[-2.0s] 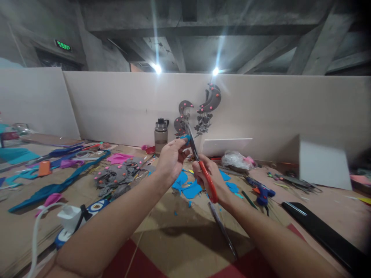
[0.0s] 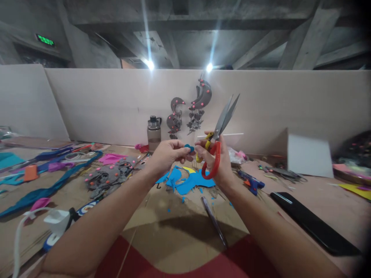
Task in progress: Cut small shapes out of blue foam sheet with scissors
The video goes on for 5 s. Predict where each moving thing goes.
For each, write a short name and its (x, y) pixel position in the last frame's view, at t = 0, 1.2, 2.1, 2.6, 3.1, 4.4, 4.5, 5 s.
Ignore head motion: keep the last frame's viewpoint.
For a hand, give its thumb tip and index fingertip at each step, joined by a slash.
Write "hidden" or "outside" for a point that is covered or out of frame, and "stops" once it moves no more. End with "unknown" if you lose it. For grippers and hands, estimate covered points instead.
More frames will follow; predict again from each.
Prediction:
scissors with red and yellow handles: (216, 140) (195, 159) (196, 162) (196, 160) (173, 204) (173, 218) stops
small round blue foam cutout: (189, 148) (177, 149) (177, 152) (177, 151) (184, 143) (193, 171) (193, 173) hidden
left hand: (193, 149)/(189, 152) (178, 153)/(174, 152) (178, 156)/(180, 155) (178, 154)/(174, 154) (186, 146)/(181, 148) (198, 169)/(193, 169) (198, 174)/(194, 174) (213, 216)/(218, 216)
right hand: (196, 145)/(205, 135) (186, 164)/(182, 159) (187, 170)/(183, 164) (187, 164)/(188, 167) (174, 207)/(176, 200) (218, 164)/(216, 166) (223, 169)/(221, 170) (210, 168)/(209, 167)

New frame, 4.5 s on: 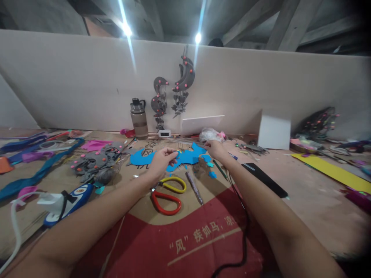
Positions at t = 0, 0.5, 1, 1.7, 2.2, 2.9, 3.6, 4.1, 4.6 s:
small round blue foam cutout: (177, 153) hidden hidden hidden (156, 150) hidden hidden hidden hidden
blue foam piece with thin loop: (173, 164) (173, 164) (162, 158) (168, 140) (174, 140) (165, 145) (142, 137) stops
left hand: (182, 153)/(178, 154) (194, 185)/(197, 184) (195, 196)/(200, 196) (181, 161)/(182, 161) (160, 149)/(158, 148) (165, 147)/(164, 153) (147, 136)/(144, 145) (144, 136)/(141, 145) (146, 138)/(141, 146)
right hand: (205, 148)/(203, 149) (194, 148)/(194, 147) (168, 163)/(167, 163) (179, 136)/(181, 137) (183, 133)/(185, 135) (172, 150)/(166, 151) (180, 144)/(178, 143) (162, 156)/(159, 146) (168, 144)/(167, 147)

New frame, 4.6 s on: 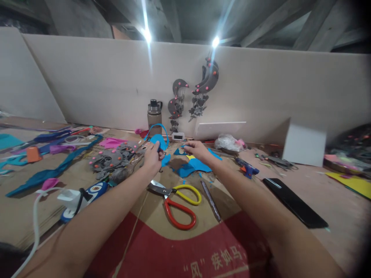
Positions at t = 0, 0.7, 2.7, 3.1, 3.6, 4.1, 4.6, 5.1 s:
blue foam piece with thin loop: (158, 141) (177, 143) (174, 147) (177, 145) (177, 157) (175, 150) (187, 148) (191, 161)
left hand: (161, 140)/(156, 148) (181, 147)/(176, 153) (178, 150)/(172, 155) (180, 151)/(174, 155) (181, 150)/(178, 154) (181, 154)/(175, 156) (176, 155)/(172, 152) (179, 154)/(176, 154)
right hand: (183, 148)/(182, 151) (176, 157)/(181, 154) unknown

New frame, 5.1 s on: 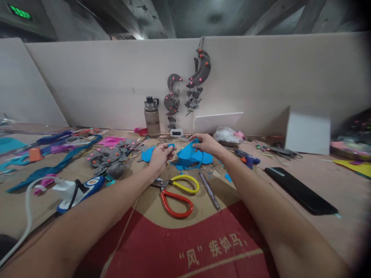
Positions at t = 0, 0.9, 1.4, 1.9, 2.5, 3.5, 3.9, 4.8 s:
blue foam piece with thin loop: (188, 153) (179, 141) (174, 142) (177, 142) (180, 141) (177, 141) (179, 140) (160, 122)
left hand: (175, 146)/(173, 147) (180, 150)/(179, 149) (177, 149)/(172, 146) (177, 147)/(175, 146) (180, 150)/(182, 149) (181, 149)/(179, 149) (180, 148)/(179, 151) (165, 130)/(163, 132)
right hand: (193, 147)/(189, 141) (178, 149)/(180, 149) (190, 141)/(192, 141) (183, 145)/(184, 143) (182, 147)/(182, 147) (180, 147)/(183, 149) (181, 148)/(183, 150) (171, 213)/(167, 191)

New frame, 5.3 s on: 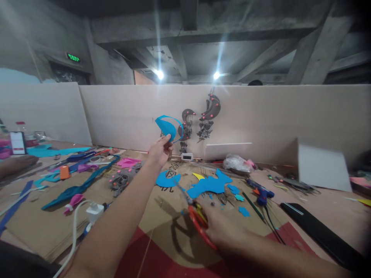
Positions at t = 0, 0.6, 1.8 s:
scissors with red and yellow handles: (195, 210) (195, 154) (216, 147)
blue foam piece with thin loop: (167, 128) (171, 124) (200, 137)
left hand: (172, 135)/(169, 137) (176, 130)/(173, 133) (199, 139)/(201, 147)
right hand: (198, 227)/(191, 207) (185, 152)/(188, 151) (203, 145)/(210, 142)

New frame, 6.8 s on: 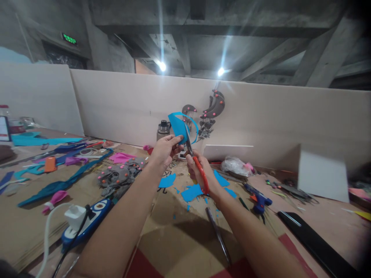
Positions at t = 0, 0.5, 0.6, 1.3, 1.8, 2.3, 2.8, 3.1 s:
left hand: (184, 136)/(179, 138) (183, 137)/(177, 139) (183, 137)/(178, 138) (180, 139)/(175, 141) (178, 141)/(173, 143) (177, 142)/(171, 143) (179, 142)/(173, 142) (178, 142)/(174, 142)

